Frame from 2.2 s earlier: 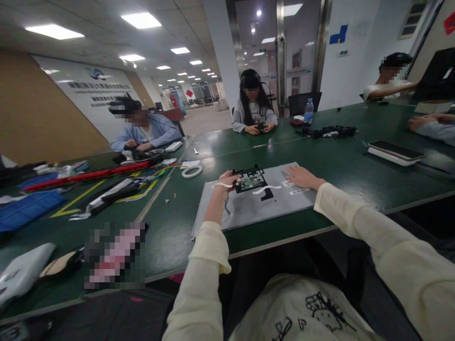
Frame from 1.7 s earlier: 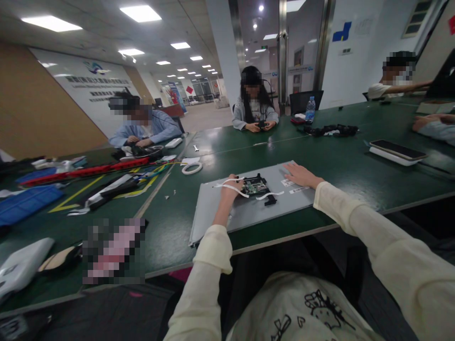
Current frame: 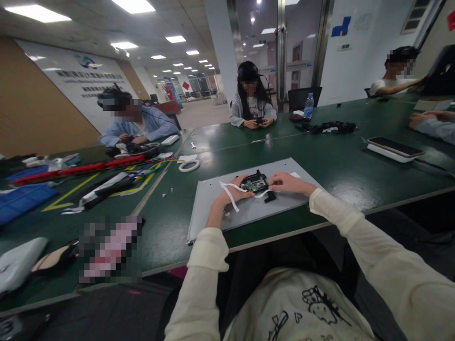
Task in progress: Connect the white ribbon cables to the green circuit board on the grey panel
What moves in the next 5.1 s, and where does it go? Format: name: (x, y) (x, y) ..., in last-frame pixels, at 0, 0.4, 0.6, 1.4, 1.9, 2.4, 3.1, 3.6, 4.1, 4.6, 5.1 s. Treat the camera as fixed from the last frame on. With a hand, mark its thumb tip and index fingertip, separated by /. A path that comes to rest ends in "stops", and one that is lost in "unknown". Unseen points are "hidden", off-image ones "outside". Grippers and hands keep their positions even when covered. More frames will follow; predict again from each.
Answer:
short white ribbon strip: (264, 192) (264, 193) (264, 192) (263, 189) (264, 190) (262, 193) (270, 184) (270, 190) stops
white ribbon strip: (230, 198) (231, 197) (231, 197) (229, 195) (243, 201) (233, 204) (247, 199) (255, 205) (257, 205) (252, 207) (244, 192)
white ribbon strip: (236, 188) (236, 186) (236, 186) (233, 180) (241, 186) (235, 192) (249, 184) (254, 192) (255, 191) (247, 192) (243, 180)
left hand: (253, 195)/(251, 176) (253, 194)/(251, 176) (254, 194)/(251, 176) (252, 177)/(251, 168) (257, 184)/(258, 188) (250, 192)/(252, 184) (263, 180)/(265, 188) (262, 191)/(264, 191) (264, 193)/(263, 191) (253, 194)/(253, 190) (252, 176)/(253, 175)
right hand: (270, 188)/(272, 190) (271, 190)/(273, 191) (271, 189)/(274, 190) (271, 184)/(271, 187) (272, 188)/(273, 191) (271, 189)/(273, 192) (275, 182)/(275, 185) (274, 187)/(272, 184) (275, 189)/(275, 182) (282, 187)/(279, 184) (261, 204)/(258, 205)

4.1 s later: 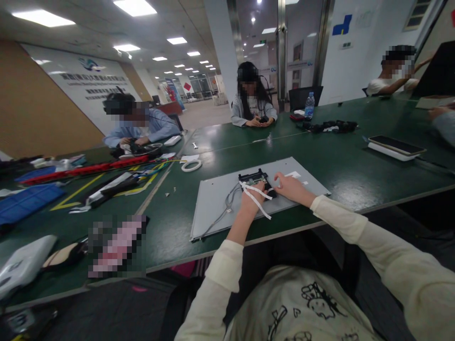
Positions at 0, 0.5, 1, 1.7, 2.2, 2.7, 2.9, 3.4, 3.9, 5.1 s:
white ribbon strip: (258, 204) (254, 205) (245, 190) (262, 166) (259, 170) (260, 169) (262, 170) (263, 171) stops
white ribbon strip: (256, 189) (249, 191) (245, 178) (229, 171) (238, 173) (242, 174) stops
left hand: (266, 191)/(264, 190) (254, 192)/(254, 189) (253, 175)/(254, 174) (239, 164)/(238, 163) (246, 169)/(249, 161) (248, 173)/(252, 165) (250, 176)/(255, 167) (251, 177)/(257, 170) (252, 179)/(258, 174) (249, 177)/(253, 163)
right hand: (277, 188)/(276, 180) (283, 186)/(280, 183) (262, 202)/(260, 203) (271, 175)/(272, 182) (266, 174)/(267, 178) (267, 174)/(267, 178) (267, 175)/(268, 180) (268, 175)/(269, 180) (270, 176)/(272, 182) (274, 176)/(276, 179)

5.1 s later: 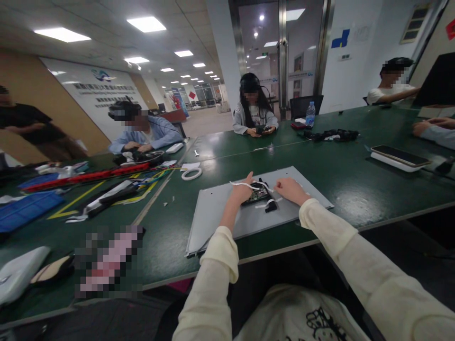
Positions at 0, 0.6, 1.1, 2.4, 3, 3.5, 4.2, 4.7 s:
white ribbon strip: (245, 184) (242, 188) (226, 197) (228, 211) (228, 210) (229, 210) (220, 202) (226, 211)
left hand: (250, 187)/(254, 172) (242, 189)/(246, 177) (230, 215)/(223, 206) (223, 217)/(222, 203) (217, 215)/(217, 206) (228, 220)/(225, 206) (225, 222)/(221, 204) (224, 221)/(222, 201)
right hand: (275, 187)/(277, 190) (257, 188)/(261, 196) (238, 207)/(236, 211) (239, 213)/(236, 220) (234, 214)/(233, 218) (234, 218)/(237, 223) (228, 214)/(225, 214) (230, 221)/(233, 223)

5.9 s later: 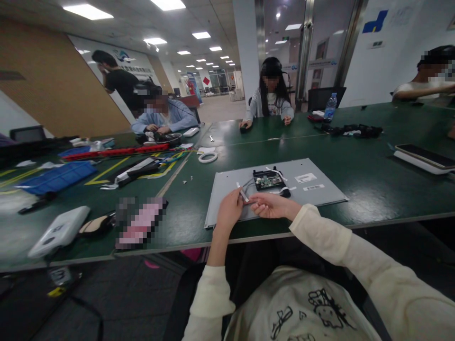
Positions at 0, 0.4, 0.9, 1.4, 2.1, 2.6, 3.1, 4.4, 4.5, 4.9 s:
left hand: (240, 198)/(243, 189) (238, 199)/(241, 185) (240, 192)/(240, 188) (240, 196)/(241, 189) (239, 194)/(241, 189) (237, 194)/(241, 187) (237, 194)/(241, 187) (231, 192)/(234, 186) stops
right hand: (249, 200)/(249, 202) (248, 200)/(248, 202) (248, 201)/(248, 203) (248, 201)/(247, 203) (252, 200)/(249, 203) (248, 205)/(241, 194) (247, 220)/(244, 203) (270, 217)/(258, 203) (270, 217)/(257, 203) (269, 215)/(257, 200)

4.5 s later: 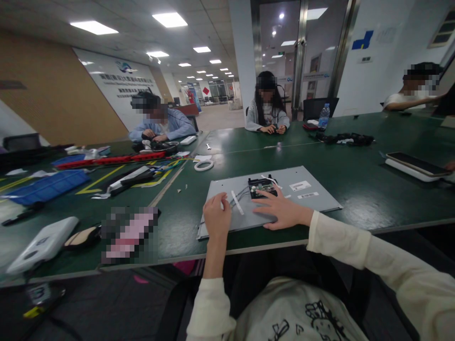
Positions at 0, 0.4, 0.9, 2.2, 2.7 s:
grey panel: (267, 200) (267, 198) (287, 181) (344, 176) (344, 175)
green circuit board in black frame: (262, 187) (262, 187) (283, 171) (336, 167) (336, 166)
white ribbon strip: (271, 181) (271, 181) (294, 169) (351, 170) (351, 170)
white ribbon strip: (237, 203) (237, 203) (258, 175) (313, 159) (315, 158)
left hand: (224, 201)/(228, 196) (223, 201)/(227, 196) (225, 200)/(228, 199) (230, 203)/(235, 202) (232, 203)/(236, 202)
right hand: (265, 228)/(252, 213) (265, 225)/(252, 209) (267, 194)/(266, 184) (306, 173)/(314, 172) (312, 174)/(316, 172)

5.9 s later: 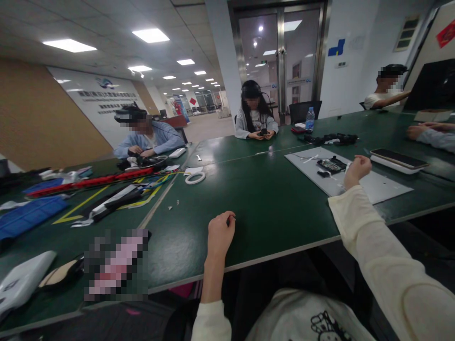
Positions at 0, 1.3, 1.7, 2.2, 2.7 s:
right hand: (359, 162)/(355, 157) (336, 174)/(341, 167) (341, 172)/(348, 165) (337, 178)/(345, 174) (336, 179)/(341, 177)

